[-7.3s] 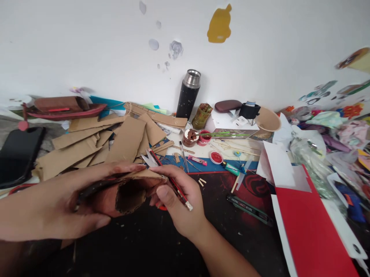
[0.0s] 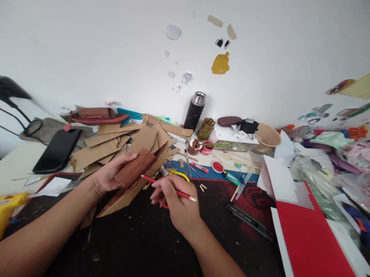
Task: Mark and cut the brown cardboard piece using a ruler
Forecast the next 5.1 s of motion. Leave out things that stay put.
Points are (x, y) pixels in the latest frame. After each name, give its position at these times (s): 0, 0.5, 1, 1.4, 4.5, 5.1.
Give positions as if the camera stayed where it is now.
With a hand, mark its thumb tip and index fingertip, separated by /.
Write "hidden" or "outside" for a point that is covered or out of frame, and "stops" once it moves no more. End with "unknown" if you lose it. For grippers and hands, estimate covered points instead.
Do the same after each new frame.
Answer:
red pencil: (169, 189) (172, 186) (175, 182) (174, 184) (172, 185) (169, 187)
right hand: (162, 178)/(150, 188) (167, 175)/(154, 184) (172, 172)/(158, 179) (170, 172)/(157, 181) (166, 175)/(153, 182) (163, 177)/(151, 186)

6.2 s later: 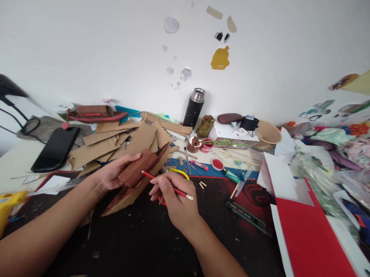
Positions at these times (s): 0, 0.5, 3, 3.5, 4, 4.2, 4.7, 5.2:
brown creased cardboard piece: (138, 168) (138, 169) (137, 168) (138, 163) (138, 158) (140, 157) (139, 155) (146, 152)
brown cardboard boat hull: (138, 189) (137, 189) (137, 188) (139, 182) (142, 176) (147, 170) (151, 157) (155, 162)
red pencil: (168, 185) (168, 185) (170, 185) (172, 183) (189, 173) (191, 167) (170, 175) (174, 178)
right hand: (160, 176)/(148, 186) (160, 175)/(149, 185) (162, 176)/(151, 184) (165, 173)/(155, 180) (183, 162)/(171, 167) (186, 157)/(176, 160) (153, 174)/(158, 165) (154, 171)/(159, 173)

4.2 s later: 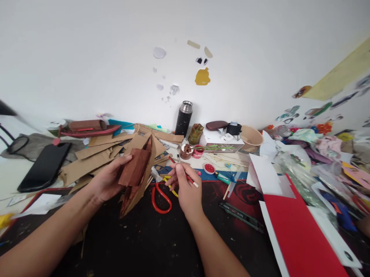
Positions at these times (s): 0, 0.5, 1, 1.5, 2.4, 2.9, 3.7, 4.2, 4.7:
brown creased cardboard piece: (135, 167) (135, 164) (141, 161) (139, 162) outside (84, 125) (135, 158) (146, 169) (148, 169)
brown cardboard boat hull: (142, 180) (146, 166) (149, 171) (150, 173) (104, 149) stops
red pencil: (184, 172) (165, 181) (169, 183) (166, 185) hidden hidden hidden (190, 162) (190, 162)
left hand: (137, 159)/(139, 158) (135, 157)/(137, 151) (121, 158)/(130, 132) (143, 184)/(143, 142) outside (75, 139)/(61, 99) (133, 175)/(130, 131) (144, 186)/(147, 143) (146, 188)/(151, 149)
right hand: (178, 162)/(169, 167) (148, 182)/(153, 173) (149, 179)/(154, 180) (146, 181)/(153, 183) (96, 157)/(111, 164) (123, 151)/(124, 154) (182, 174)/(180, 172) (170, 170)/(170, 174) (159, 165)/(163, 172)

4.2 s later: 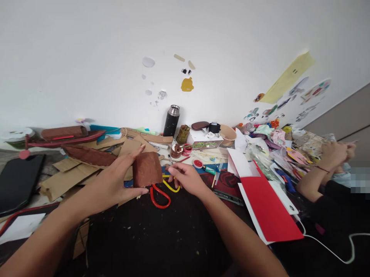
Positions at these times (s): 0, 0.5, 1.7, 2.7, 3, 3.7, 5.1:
brown creased cardboard piece: (147, 169) (146, 170) (147, 171) (153, 179) (153, 184) (154, 165) (143, 205)
left hand: (146, 184)/(145, 145) (147, 187)/(147, 151) (143, 170)/(134, 161) (148, 171)/(143, 179) unknown
right hand: (168, 168)/(166, 172) (159, 164)/(160, 171) (162, 168)/(166, 175) (167, 163)/(168, 169) (167, 164)/(167, 170) (164, 167)/(164, 174) (155, 203)/(154, 200)

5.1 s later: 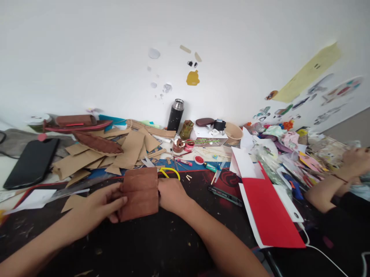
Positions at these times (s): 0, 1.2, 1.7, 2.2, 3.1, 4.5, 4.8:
red pencil: (183, 154) (183, 154) hidden hidden (187, 174) (165, 192) (172, 186)
clear plastic ruler: (71, 194) hidden hidden (120, 206) (136, 201) (133, 200) (138, 196)
left hand: (134, 198)/(133, 194) (100, 180)/(98, 180) unknown
right hand: (151, 193)/(151, 190) (164, 183)/(161, 182) (180, 159)/(179, 155) (179, 157)/(180, 156) (182, 179)/(187, 178) (153, 195)/(153, 194) (160, 186)/(161, 189)

